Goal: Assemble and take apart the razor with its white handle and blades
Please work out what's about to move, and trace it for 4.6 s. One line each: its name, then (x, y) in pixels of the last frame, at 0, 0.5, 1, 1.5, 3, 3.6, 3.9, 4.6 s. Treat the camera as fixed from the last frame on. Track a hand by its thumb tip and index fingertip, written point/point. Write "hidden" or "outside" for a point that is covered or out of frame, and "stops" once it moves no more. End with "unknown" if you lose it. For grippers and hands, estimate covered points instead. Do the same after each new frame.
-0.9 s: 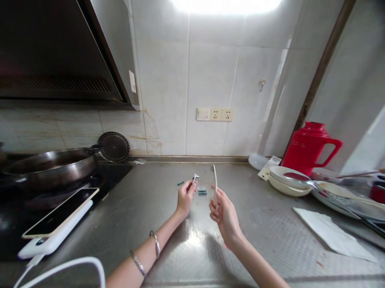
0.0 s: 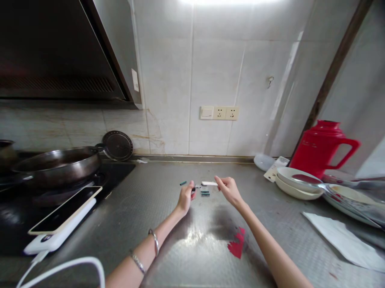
black and silver razor handle: (194, 189) (194, 191) (198, 201) (200, 202) (192, 190) (193, 193) (191, 190) (193, 189)
white toothbrush: (215, 184) (213, 188) (211, 185) (213, 184) (213, 183) (213, 190) (217, 194) (198, 208)
left hand: (193, 181)/(193, 198) (194, 182)/(193, 200) (202, 188)/(196, 203) (205, 190)/(196, 204) (193, 184)/(192, 198) (194, 187)/(192, 200) (192, 184)/(190, 198) (192, 181)/(194, 197)
right hand: (215, 178)/(221, 191) (215, 179)/(221, 192) (215, 179)/(220, 190) (216, 179)/(223, 191) (215, 182)/(223, 198) (215, 189)/(229, 200) (217, 193)/(230, 203) (201, 212)/(195, 217)

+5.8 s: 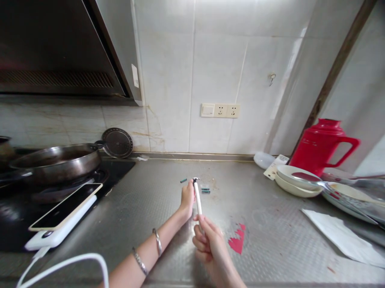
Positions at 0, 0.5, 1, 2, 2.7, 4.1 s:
white toothbrush: (199, 205) (202, 201) (207, 168) (211, 180) (208, 179) (215, 179)
right hand: (202, 210)/(196, 217) (203, 209)/(196, 212) (207, 167)/(208, 176) (208, 177)/(217, 189) (208, 177)/(215, 188) (214, 177)/(217, 184)

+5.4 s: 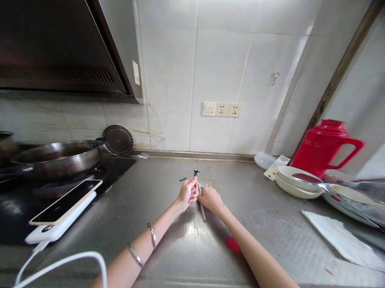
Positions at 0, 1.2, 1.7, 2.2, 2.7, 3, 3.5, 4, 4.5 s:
teal razor blade cartridge: (204, 188) (204, 188) (204, 188) (204, 186) (203, 175) (201, 175) (201, 169) stops
left hand: (198, 177)/(196, 186) (195, 177)/(194, 187) (195, 178)/(193, 188) (194, 177)/(193, 187) (191, 176)/(193, 182) (195, 180)/(196, 181) (201, 186)/(201, 184) stops
right hand: (201, 194)/(201, 196) (206, 187)/(205, 188) (206, 188)/(205, 189) (207, 187)/(206, 189) (204, 177)/(202, 179) (203, 175)/(201, 175) stops

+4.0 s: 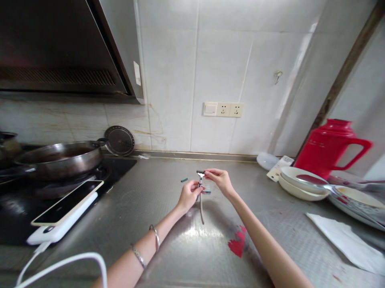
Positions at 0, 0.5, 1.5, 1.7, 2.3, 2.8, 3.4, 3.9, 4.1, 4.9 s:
black and silver razor handle: (200, 186) (200, 186) (200, 186) (200, 186) (200, 186) (193, 180) (194, 181) (193, 191) (193, 194) (194, 198)
teal razor blade cartridge: (200, 172) (200, 172) (200, 172) (200, 172) (200, 172) (191, 164) (193, 165) (191, 180) (192, 184) (194, 185)
left hand: (204, 188)/(203, 185) (204, 187)/(203, 185) (204, 187)/(203, 185) (205, 186)/(203, 186) (205, 185)/(203, 186) (194, 175)/(196, 174) (193, 176)/(198, 175) (176, 172)/(183, 178) (176, 172)/(183, 178) (181, 179)/(181, 179)
right hand: (206, 173)/(204, 172) (206, 173)/(203, 173) (206, 173)/(204, 174) (206, 173)/(205, 174) (205, 173)/(204, 173) (206, 172)/(203, 178) (195, 182)/(197, 190) (195, 193)/(197, 200) (194, 195)/(197, 199) (212, 177)/(215, 185)

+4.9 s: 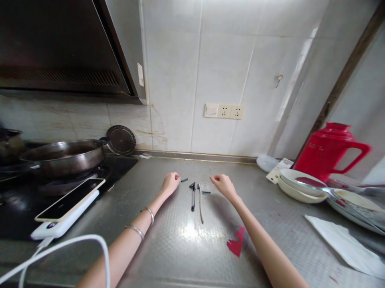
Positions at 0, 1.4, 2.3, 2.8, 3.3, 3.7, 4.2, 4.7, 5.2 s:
black and silver razor handle: (194, 198) (194, 198) (194, 198) (194, 198) (194, 198) (193, 198) (194, 195) (198, 187) (240, 186)
teal razor blade cartridge: (184, 180) (197, 182) (206, 186) stops
teal razor blade cartridge: (192, 185) (192, 185) (192, 185) (192, 185) (192, 185) (194, 184) (193, 182) (197, 173) (234, 173)
left hand: (181, 179)/(181, 179) (194, 183)/(196, 184) (193, 183)/(190, 186) (193, 183)/(190, 187) (194, 184)/(191, 188) (197, 193)/(191, 199) (195, 196)/(192, 200) (200, 190)/(196, 194) (206, 196)/(200, 201)
right hand: (211, 178)/(215, 186) (202, 185)/(200, 183) (210, 188)/(209, 187) (209, 190)/(208, 189) (209, 186)/(212, 192) (210, 183)/(212, 189) (207, 180)/(207, 184) (195, 183)/(196, 183) (238, 182)/(236, 184)

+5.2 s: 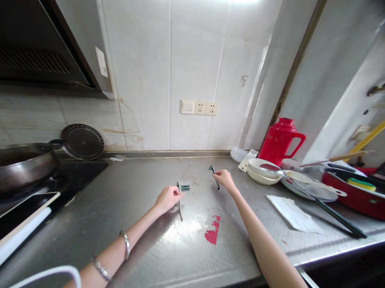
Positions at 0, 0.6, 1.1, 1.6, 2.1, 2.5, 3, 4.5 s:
black and silver razor handle: (216, 179) (222, 185) stops
white toothbrush: (180, 201) (180, 200) (180, 189) (184, 190) (233, 180) (230, 185) stops
teal razor blade cartridge: (211, 167) (217, 175) stops
clear plastic blade case: (185, 186) (185, 186) (185, 186) (185, 186) (185, 186) (185, 186) (185, 186) (229, 176)
left hand: (184, 194)/(178, 200) (180, 202)/(178, 207) (180, 191)/(178, 196) (185, 194)/(182, 195) (181, 185)/(178, 189) (182, 190)/(183, 181) stops
right hand: (214, 175)/(213, 177) (221, 181)/(221, 182) (191, 179)/(191, 179) (182, 184)/(183, 182) (230, 175)/(229, 177) (227, 180)/(227, 181) (226, 180)/(227, 183) (233, 180)/(227, 170)

